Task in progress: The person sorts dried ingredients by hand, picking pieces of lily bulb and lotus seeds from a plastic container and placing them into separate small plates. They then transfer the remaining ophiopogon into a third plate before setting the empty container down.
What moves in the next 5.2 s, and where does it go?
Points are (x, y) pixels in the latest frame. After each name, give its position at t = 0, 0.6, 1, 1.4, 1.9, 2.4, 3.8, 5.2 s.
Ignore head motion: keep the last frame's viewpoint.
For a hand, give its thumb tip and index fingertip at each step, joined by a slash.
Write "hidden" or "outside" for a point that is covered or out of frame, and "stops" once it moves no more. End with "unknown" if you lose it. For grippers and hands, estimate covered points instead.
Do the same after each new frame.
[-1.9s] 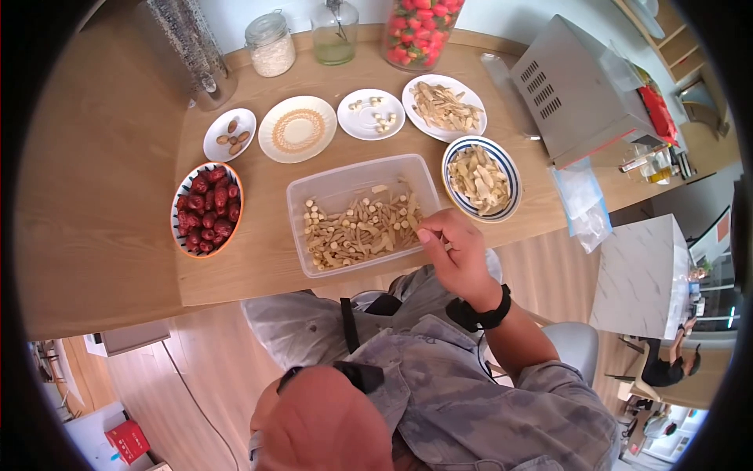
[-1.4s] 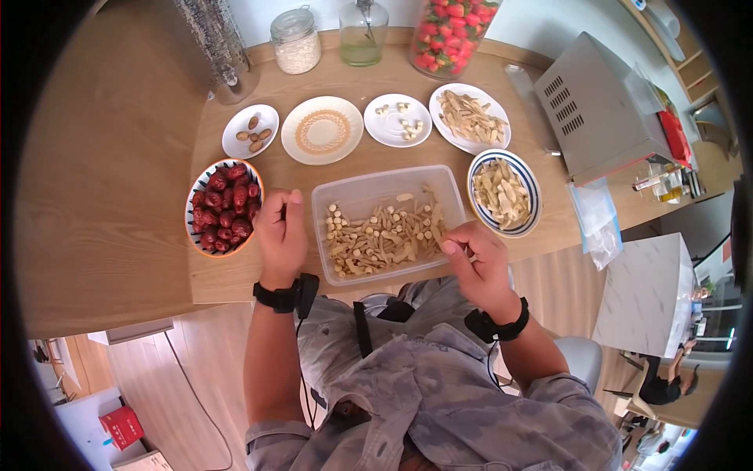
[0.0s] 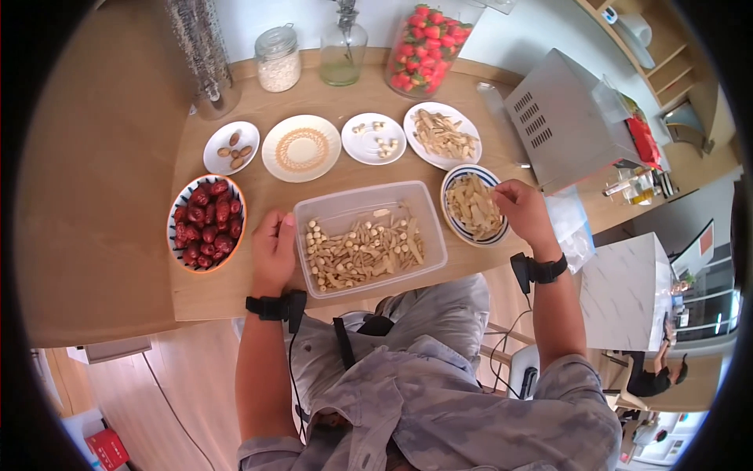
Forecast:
right hand: (496, 197)/(497, 194) (404, 239)/(399, 232) (369, 249)/(370, 242) (379, 230)/(379, 225) (509, 186)/(510, 187) (426, 227)/(418, 225) (375, 229)/(368, 222) (389, 141)/(386, 135)

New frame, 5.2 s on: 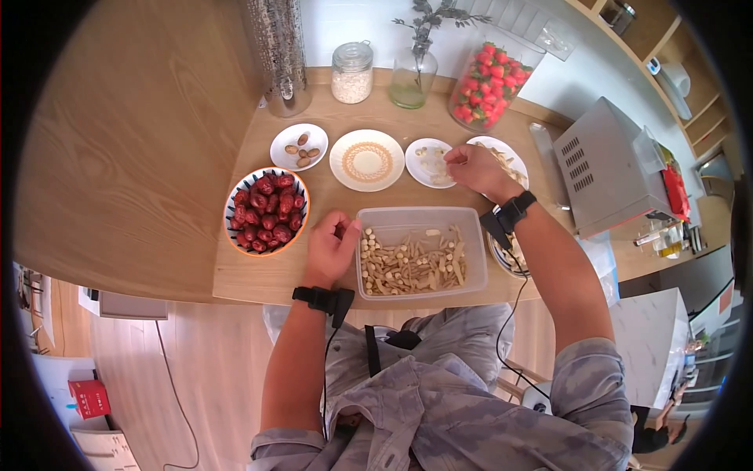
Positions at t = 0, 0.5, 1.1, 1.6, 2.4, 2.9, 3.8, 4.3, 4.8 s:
handful of lotus seeds: hidden hidden hidden hidden (362, 243) (362, 243) (382, 239) (395, 236) (456, 167)
right hand: (449, 168)/(447, 162) (382, 242)/(378, 240) (376, 245)/(374, 240) (371, 251)/(367, 236) (358, 247)/(363, 242) (358, 248)/(361, 239) (359, 258)/(358, 248) (386, 213)/(380, 224) (473, 144)/(463, 152)

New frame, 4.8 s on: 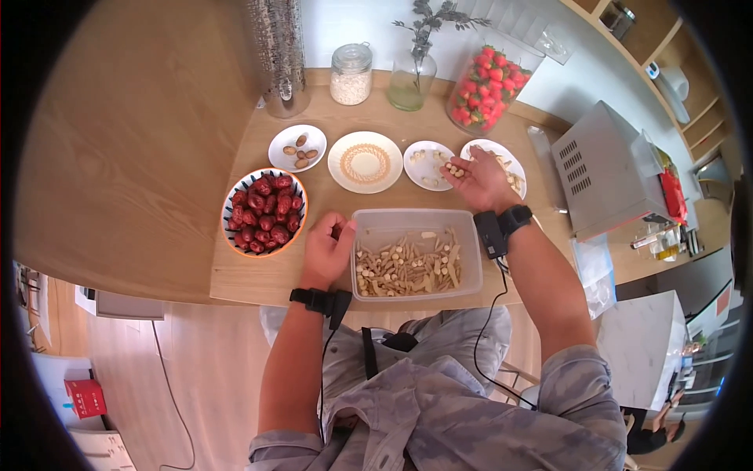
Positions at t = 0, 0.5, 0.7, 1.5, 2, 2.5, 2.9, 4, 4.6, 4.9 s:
few lotus seeds: hidden hidden hidden hidden hidden hidden hidden (367, 250) (447, 177) (445, 175)
right hand: (471, 147)/(461, 154) (468, 153)/(454, 165) (467, 151)/(453, 160) (371, 265)/(366, 260) (369, 261)/(364, 256) (365, 285)/(363, 264) (364, 283)/(363, 262) (368, 253)/(367, 246) (448, 170)/(450, 167) (451, 163)/(449, 161)

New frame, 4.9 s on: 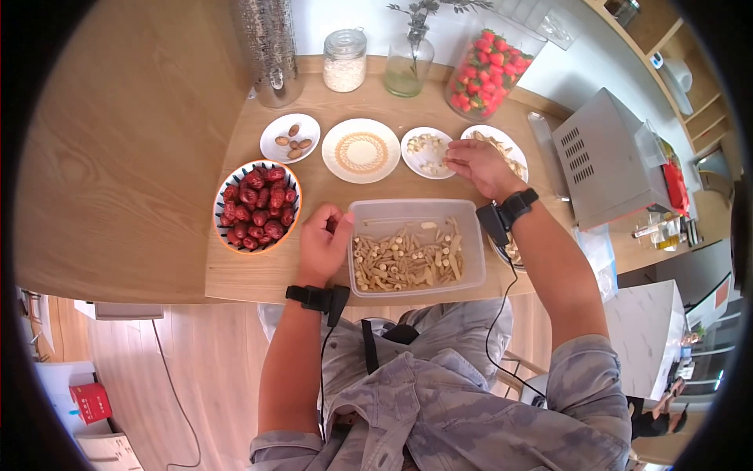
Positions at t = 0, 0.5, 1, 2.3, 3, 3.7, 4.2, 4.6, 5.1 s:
pale flat lily bulb slice: (428, 225) (428, 225) (428, 225) (432, 226) (474, 223) (514, 221) hidden hidden hidden
right hand: (451, 150)/(449, 148) (450, 241)/(446, 228) (450, 253)/(446, 246) (455, 247)/(444, 239) (447, 256)/(447, 256) (521, 225)/(521, 217) (476, 266)/(476, 258) (432, 278)/(446, 269) (428, 274)/(439, 269)

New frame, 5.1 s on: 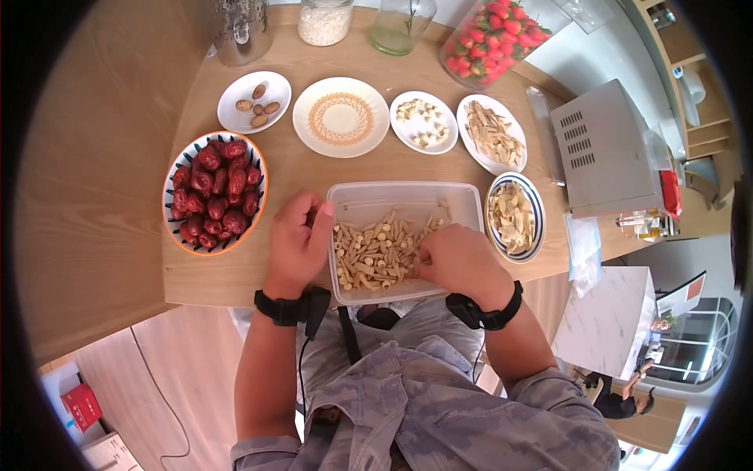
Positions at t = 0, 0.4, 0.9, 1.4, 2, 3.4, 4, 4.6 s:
yellowish dried lily bulb piece: hidden (422, 242) (523, 216) hidden hidden hidden hidden hidden
right hand: (421, 268)/(432, 262) (434, 249)/(437, 244) (525, 220)/(530, 215) (411, 277)/(407, 273) (401, 270)/(401, 264) (547, 222)/(546, 222) (430, 245)/(425, 234) (422, 234)/(417, 226)

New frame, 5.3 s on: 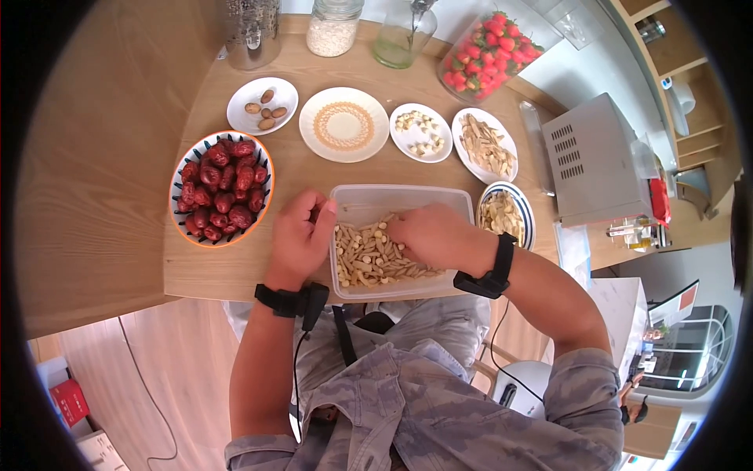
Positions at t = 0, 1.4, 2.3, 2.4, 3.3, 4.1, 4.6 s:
pinch of lotus seeds: hidden hidden hidden hidden (418, 256) (432, 135) hidden
right hand: (407, 245)/(404, 238) (443, 228)/(439, 219) (434, 261)/(425, 251) (431, 261)/(424, 251) (429, 259)/(426, 252) (436, 137)/(440, 132) (441, 172)/(439, 167)

